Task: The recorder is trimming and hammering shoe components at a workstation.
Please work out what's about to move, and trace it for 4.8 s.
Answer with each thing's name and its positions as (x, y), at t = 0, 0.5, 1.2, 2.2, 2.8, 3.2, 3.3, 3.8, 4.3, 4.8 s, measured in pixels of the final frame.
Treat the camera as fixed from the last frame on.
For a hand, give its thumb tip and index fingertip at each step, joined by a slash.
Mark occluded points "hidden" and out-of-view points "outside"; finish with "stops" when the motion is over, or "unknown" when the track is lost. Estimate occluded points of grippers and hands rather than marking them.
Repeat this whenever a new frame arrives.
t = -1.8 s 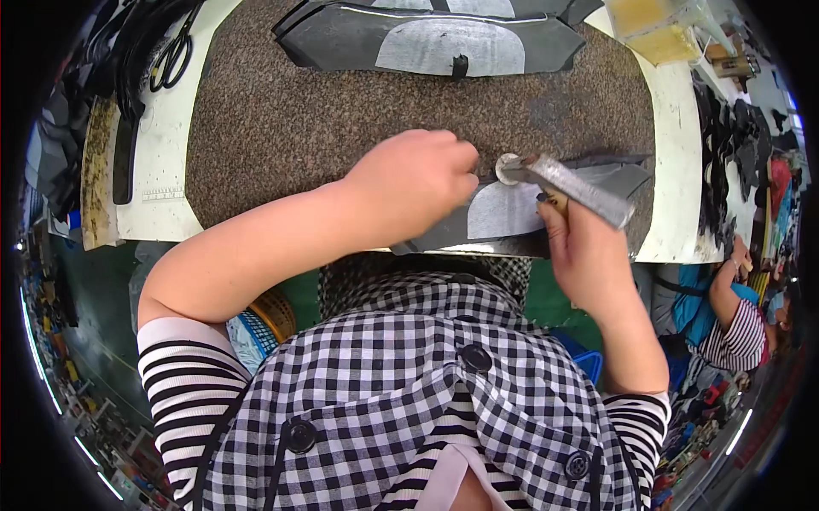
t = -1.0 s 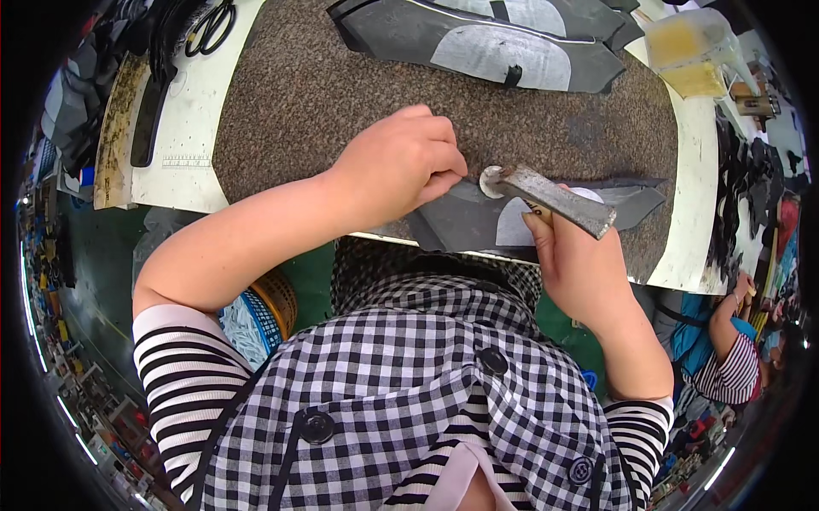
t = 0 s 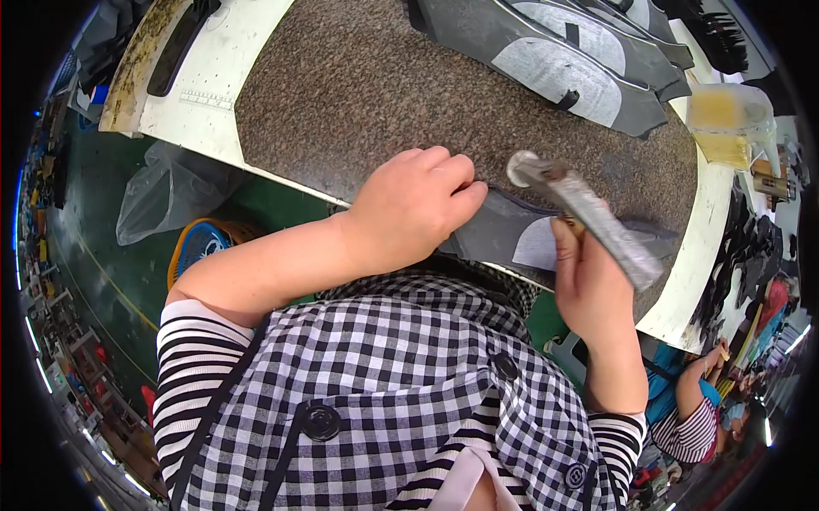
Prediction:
metal hammer with wooden handle: (576, 211) (649, 194) (667, 256) (637, 199) (611, 259) (610, 255) (612, 254) (604, 251) (602, 254) (587, 250)
gray shoe upper with white patch and short tab: (544, 240) (558, 236) (271, 16) (242, 35) stops
gray shoe upper with white patch and short tab: (555, 78) (555, 78) (555, 78) (475, 197) (464, 191) (469, 200) (470, 206) (458, 193) (450, 202) (453, 220)
left hand: (460, 206)/(480, 186) (491, 194)/(502, 170) (297, 42)/outside (570, 204)/(569, 194) (571, 200)/(573, 200) (562, 203)/(572, 198) (559, 212)/(570, 205) (542, 210)/(556, 198) (529, 213)/(547, 201) (499, 209)/(518, 196)
right hand: (547, 224)/(555, 215) (625, 208)/(618, 193) (632, 261)/(623, 244) (607, 241)/(624, 236) (597, 298)/(611, 293) (603, 291)/(614, 289) (603, 290)/(615, 289) (598, 286)/(610, 274) (590, 287)/(602, 270) (579, 286)/(589, 268)

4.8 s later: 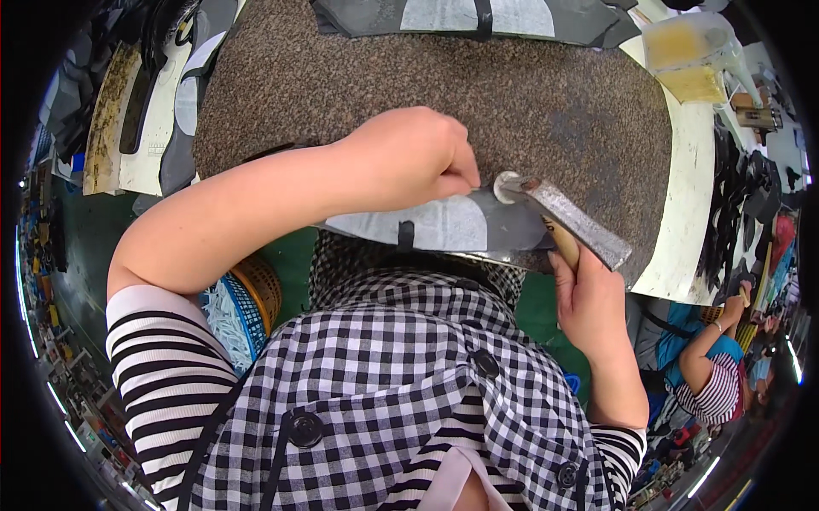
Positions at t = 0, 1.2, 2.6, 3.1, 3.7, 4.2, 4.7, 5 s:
metal hammer with wooden handle: (557, 222) (564, 212) (519, 197) (503, 206) (553, 212) (521, 219) (536, 193) (503, 214)
gray shoe upper with white patch and short tab: (409, 217) (467, 217) (443, 221) (440, 229) (530, 202) (514, 215) (503, 217) (495, 218)
left hand: (448, 198)/(467, 180) (463, 189)/(460, 175) (399, 211)/(404, 201) (404, 217)/(412, 202) (444, 191)/(460, 173) (411, 191)/(428, 185) (393, 198)/(410, 188) (399, 194)/(407, 177)
right hand: (554, 261)/(561, 240) (550, 251)/(560, 230) (526, 254)/(537, 227) (522, 244)/(532, 231) (551, 248)/(565, 226) (529, 255)/(549, 241) (526, 248)/(545, 232) (512, 256)/(524, 231)

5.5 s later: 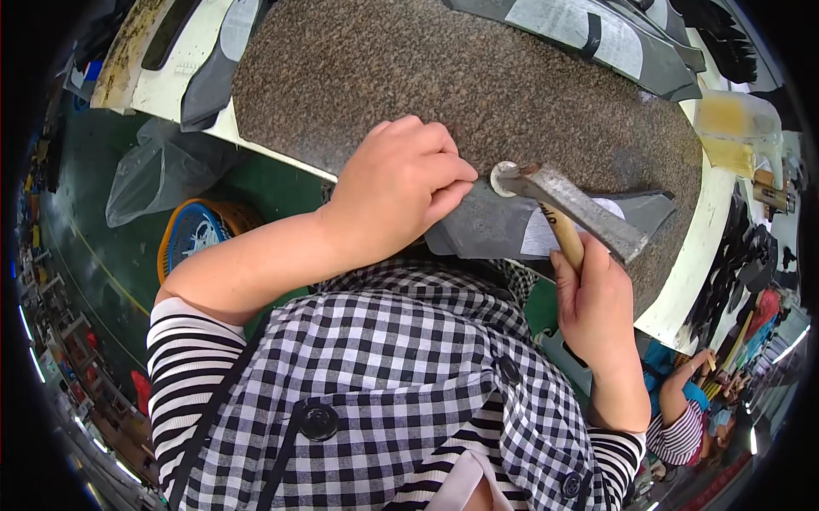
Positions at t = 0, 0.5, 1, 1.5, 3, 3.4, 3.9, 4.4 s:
metal hammer with wooden handle: (555, 215) (548, 230) (601, 199) (683, 235) (614, 239) (609, 237) (617, 222) (616, 215)
gray shoe upper with white patch and short tab: (557, 226) (563, 226) (565, 216) outside outside stops
gray shoe upper with white patch and long black strip: (580, 31) (580, 31) (580, 31) (580, 31) (445, 213) stops
left hand: (460, 189)/(467, 172) (448, 210)/(470, 186) (452, 208)/(465, 189) (341, 66)/outside (551, 198)/(562, 167) (561, 172)/(559, 164) (555, 174)/(562, 171) (544, 174)/(552, 169)
right hand: (553, 263)/(570, 239) (551, 263)/(560, 236) (585, 254)/(593, 247) (660, 256)/(643, 254) (598, 273)/(611, 269) (603, 268)/(617, 264) (610, 263)/(623, 259) (611, 254)/(624, 255)

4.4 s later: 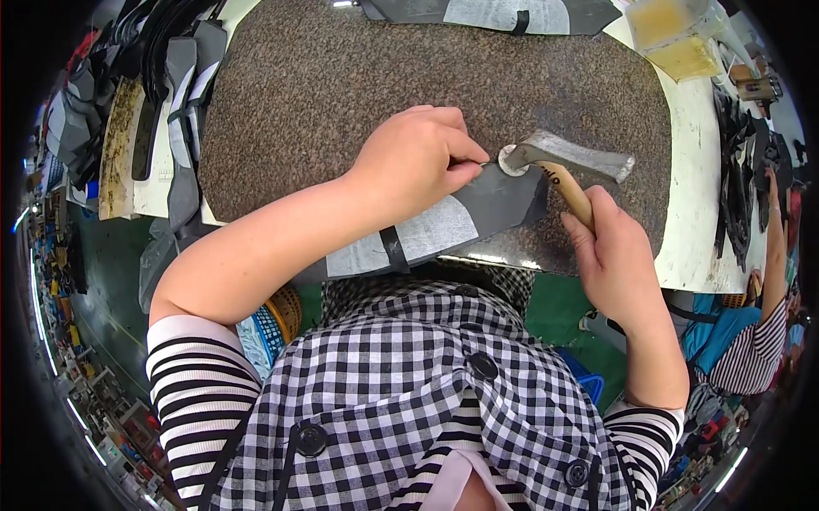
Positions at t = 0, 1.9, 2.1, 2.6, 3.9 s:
metal hammer with wooden handle: (561, 176) (524, 202) (510, 191) (543, 172) (537, 168)
gray shoe upper with white patch and long black strip: (399, 238) (394, 222) (382, 228) (434, 215) (456, 191)
left hand: (469, 165)/(475, 157) (427, 198)/(422, 184) (389, 196)/(394, 185) (432, 181)/(434, 168) (425, 179)/(440, 159)
right hand: (569, 219)/(586, 215) (522, 238)/(519, 212) (516, 234)/(513, 213) (539, 219)/(552, 211) (533, 209)/(542, 189)

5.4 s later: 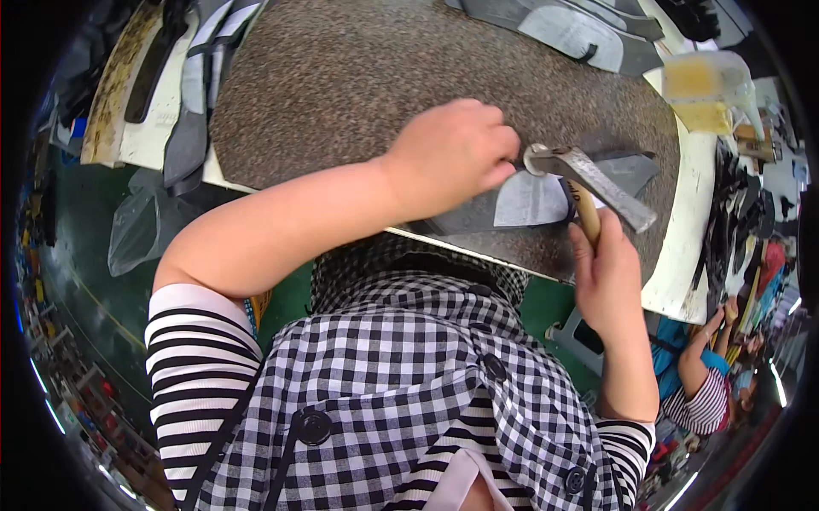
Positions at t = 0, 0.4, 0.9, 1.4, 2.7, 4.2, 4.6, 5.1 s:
metal hammer with wooden handle: (581, 189) (565, 198) (541, 185) (522, 168) (643, 131) (644, 174) (602, 155) (578, 237)
gray shoe upper with white patch and long black strip: (537, 198) (537, 199) (528, 197) (533, 197) (541, 195) (205, 42) stops
gray shoe upper with white patch and short tab: (572, 37) (572, 37) (572, 37) (572, 37) (572, 37) (419, 228) (410, 195) (413, 210)
left hand: (499, 171)/(509, 160) (463, 182)/(487, 168) (425, 175)/(449, 159) (427, 172)/(435, 159) (504, 221)/(542, 160) (513, 203)/(508, 180) (516, 189)/(522, 173) (514, 185)/(514, 184)
right hand: (576, 229)/(587, 214) (563, 236)/(575, 219) (543, 229)/(565, 227) (530, 220)/(551, 213) (621, 170)/(616, 166) (617, 200)/(600, 195) (551, 205)/(572, 195) (574, 276)/(584, 267)

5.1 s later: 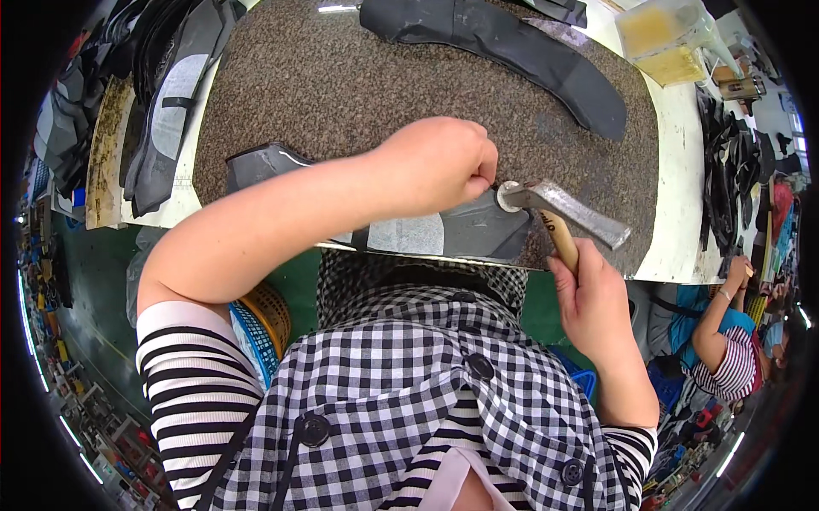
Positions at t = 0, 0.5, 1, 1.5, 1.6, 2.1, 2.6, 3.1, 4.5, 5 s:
metal hammer with wooden handle: (554, 221) (543, 223) (537, 217) (551, 213) (526, 220) (559, 190) (559, 204) (532, 196) (552, 177) (510, 185)
gray shoe upper with white patch and short tab: (384, 227) (376, 233) (375, 238) (366, 245) (364, 248) (421, 231) (423, 231) (429, 240) (453, 208) (439, 205)
left hand: (474, 184)/(476, 183) (453, 196)/(473, 186) (437, 216)/(452, 194) (423, 235)/(440, 212) (425, 235)/(442, 210) (465, 190)/(461, 183) (440, 208)/(440, 197) (436, 186)/(406, 184) (430, 187)/(444, 176) (400, 184)/(410, 166)
right hand: (557, 262)/(567, 251) (548, 256)/(566, 245) (543, 255)/(555, 234) (534, 253)/(537, 234) (531, 250)/(533, 235) (558, 231)/(566, 220) (549, 232)/(556, 214) (535, 239)/(542, 223) (542, 218)/(550, 205) (512, 224)/(522, 203)

